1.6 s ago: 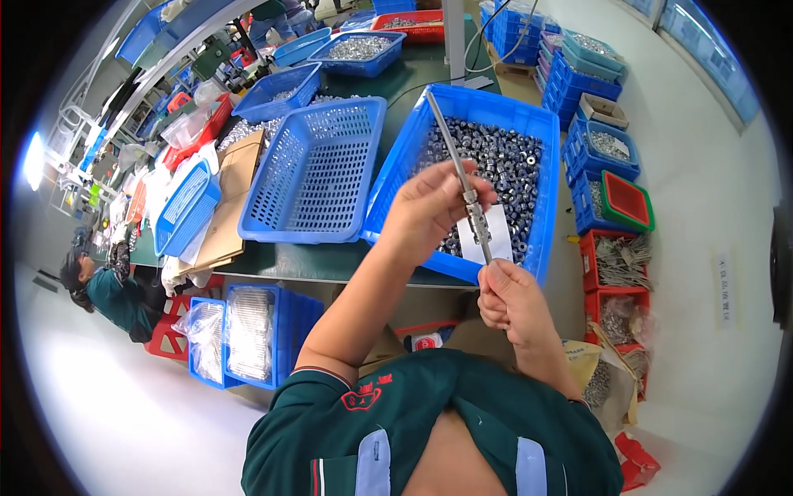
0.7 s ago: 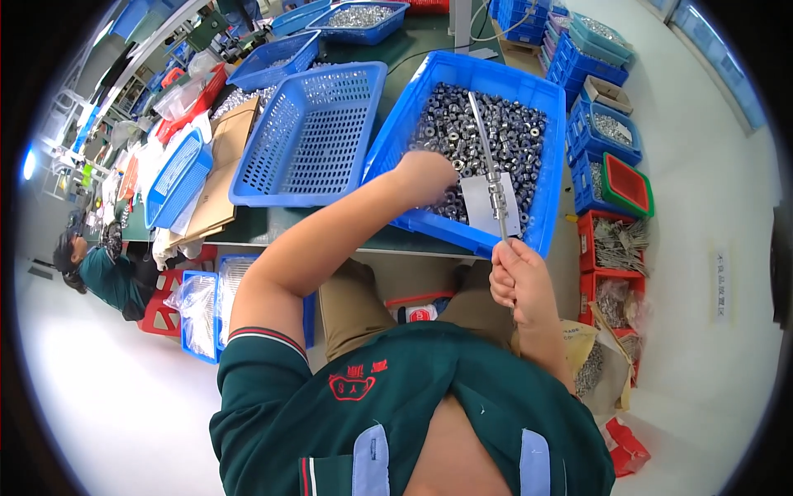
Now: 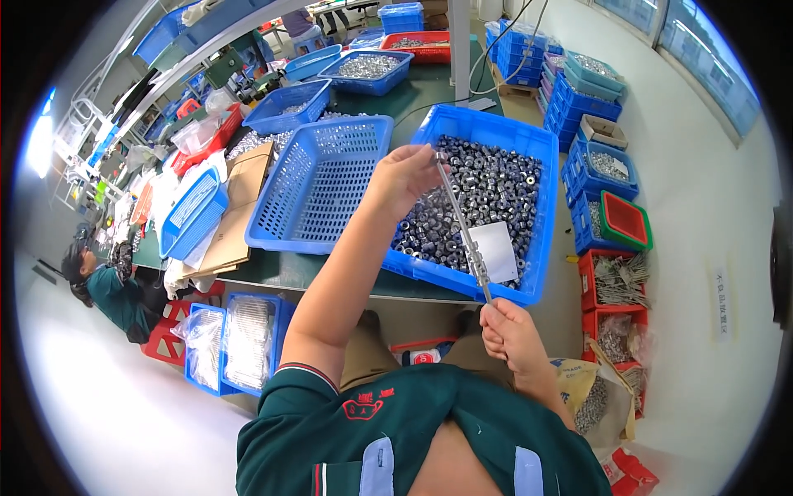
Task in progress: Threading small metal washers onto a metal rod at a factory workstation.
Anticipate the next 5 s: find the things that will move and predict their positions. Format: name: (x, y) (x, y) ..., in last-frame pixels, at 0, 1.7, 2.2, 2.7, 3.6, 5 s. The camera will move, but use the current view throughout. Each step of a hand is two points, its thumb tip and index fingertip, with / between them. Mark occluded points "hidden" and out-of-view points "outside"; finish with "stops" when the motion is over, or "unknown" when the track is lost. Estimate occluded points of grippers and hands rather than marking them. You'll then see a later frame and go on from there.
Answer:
long thin metal rod: (467, 236) hidden (506, 233) (515, 231) (449, 248) (517, 207)
white paper slip: (492, 253) (492, 253) (489, 250) (354, 121) (338, 175) (338, 175)
left hand: (426, 147)/(433, 150) (453, 234)/(460, 228) (478, 241)/(475, 232) (331, 127)/(325, 120) (397, 155)/(416, 162) (458, 298)/(460, 291)

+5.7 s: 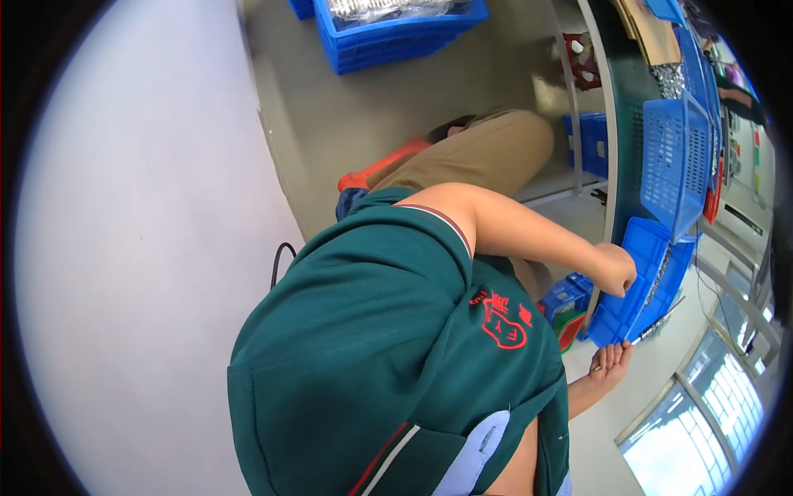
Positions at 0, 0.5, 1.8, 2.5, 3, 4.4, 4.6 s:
left hand: (618, 295)/(619, 291) (623, 301)/(624, 296) (659, 287)/(656, 284) (633, 261)/(635, 267) (637, 259)/(640, 258) (678, 313)/(674, 306) (652, 273)/(653, 273)
right hand: (629, 348)/(621, 347) (631, 354)/(623, 350) (617, 342)/(607, 341) (618, 341)/(610, 342) (619, 339)/(610, 340) (618, 347)/(610, 347) (613, 350)/(605, 350)

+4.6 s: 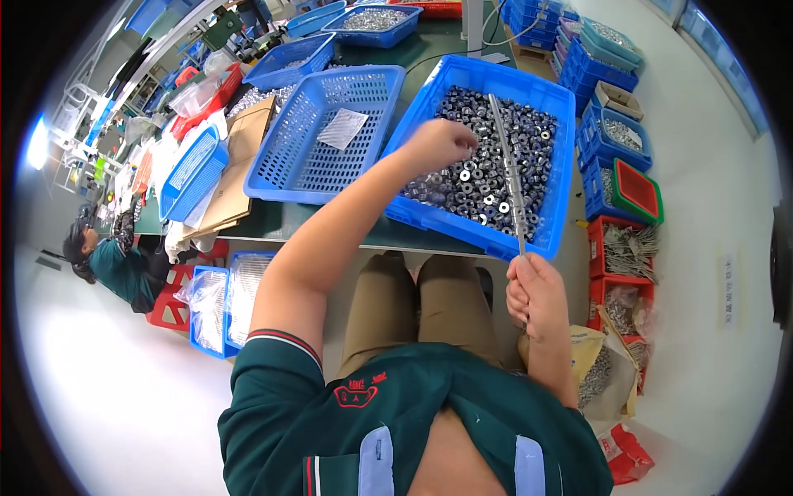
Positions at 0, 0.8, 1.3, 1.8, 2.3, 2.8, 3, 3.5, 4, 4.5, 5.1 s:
long thin metal rod: (512, 181) (505, 185) (484, 193) (475, 190) (501, 177) (496, 188) (482, 191) (483, 197) (488, 185) (493, 181) (507, 192)
small metal washer: hidden hidden hidden hidden hidden hidden (449, 114) (458, 116) (470, 124) (484, 147) hidden
left hand: (464, 154)/(472, 146) (466, 170)/(468, 166) (451, 109)/(462, 113) (435, 92)/(447, 98) (456, 154)/(462, 148) (449, 160)/(447, 147) (444, 109)/(452, 110) (452, 110)/(463, 109) (463, 117)/(481, 110) (482, 138)/(501, 131) (441, 166)/(444, 164)
right hand: (521, 259)/(515, 275) (517, 260)/(513, 276) (504, 271)/(501, 284) (499, 273)/(496, 289) (512, 258)/(509, 274) (511, 266)/(508, 282) (504, 273)/(501, 286) (501, 273)/(499, 287) (517, 263)/(509, 288) (516, 259)/(509, 285) (522, 262)/(515, 283)

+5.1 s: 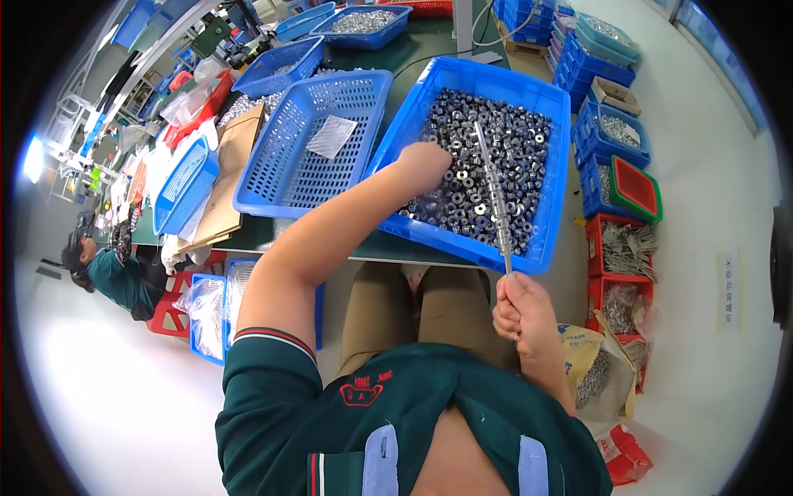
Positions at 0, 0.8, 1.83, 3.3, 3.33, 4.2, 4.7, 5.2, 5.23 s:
long thin metal rod: (498, 203) (464, 209) (344, 156) (514, 213) (513, 213) (500, 230) (491, 229) (481, 228) (481, 228)
left hand: (433, 173)/(436, 171) (422, 121)/(442, 130) (353, 127)/(355, 136) (458, 168)/(467, 156) (457, 169)/(466, 157) (457, 169)/(461, 163) (452, 127)/(456, 131) (444, 129)/(450, 131) (446, 131)/(452, 132)
right hand: (513, 276)/(507, 297) (485, 284)/(484, 302) (339, 158)/(347, 158) (519, 284)/(511, 298) (518, 284)/(510, 299) (506, 291)/(499, 306) unknown

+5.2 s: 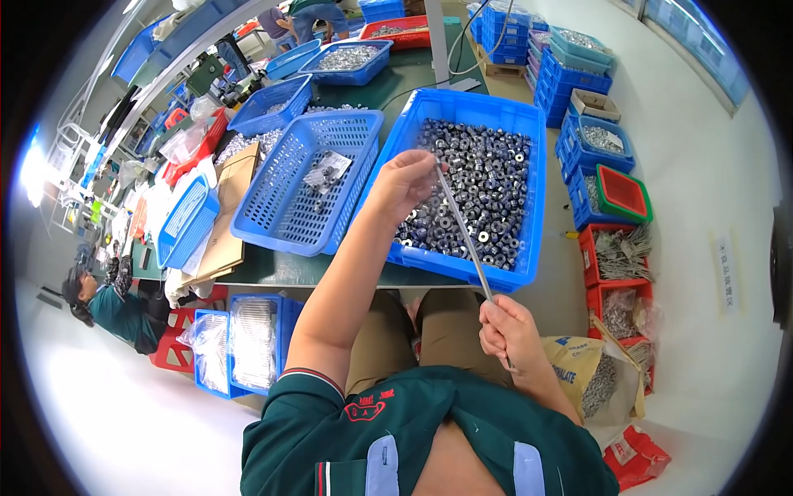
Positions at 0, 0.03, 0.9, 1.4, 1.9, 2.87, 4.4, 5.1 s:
long thin metal rod: (470, 244) (469, 244) (468, 243) (461, 250) (458, 252) (475, 226) (479, 243) (500, 235)
left hand: (428, 156)/(434, 157) (430, 157)/(436, 158) (394, 152)/(423, 162) (414, 152)/(427, 143) (420, 150)/(420, 124) (448, 168)/(453, 154) (439, 153)/(452, 155) (442, 172)/(441, 168)
right hand: (492, 306)/(488, 321) (492, 306)/(488, 321) (489, 305)/(486, 319) (486, 312)/(483, 326) (481, 319)/(476, 332) (490, 287)/(486, 302) (497, 309)/(494, 322) (511, 301)/(506, 314)

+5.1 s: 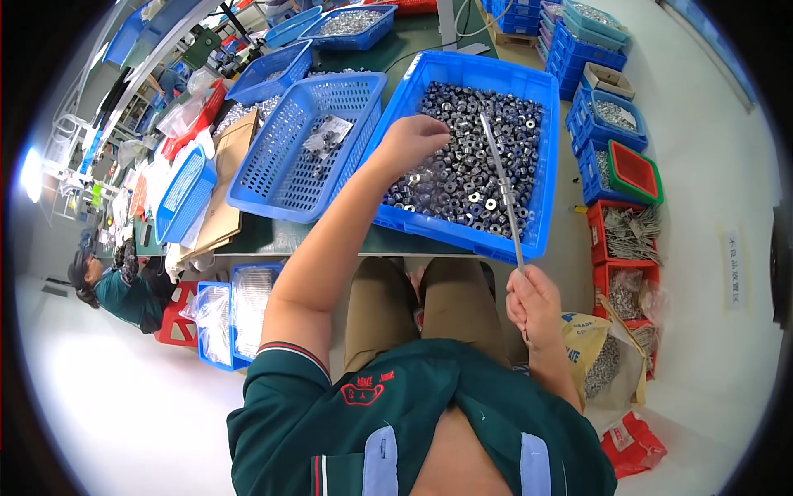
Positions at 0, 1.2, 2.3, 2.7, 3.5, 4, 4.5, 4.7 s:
long thin metal rod: (508, 205) (485, 221) (502, 215) (483, 221) (499, 202) (496, 216) (490, 222) (487, 224)
left hand: (447, 136)/(446, 132) (439, 125)/(444, 121) (453, 175)/(451, 172) (437, 129)/(449, 131) (434, 126)/(432, 128) (439, 176)/(441, 168) (445, 142)/(446, 130) (447, 137)/(451, 129)
right hand: (518, 275)/(512, 289) (502, 289)/(500, 302) (514, 282)/(510, 296) (501, 289)/(499, 301) (512, 270)/(508, 285) (511, 281)/(507, 295) unknown

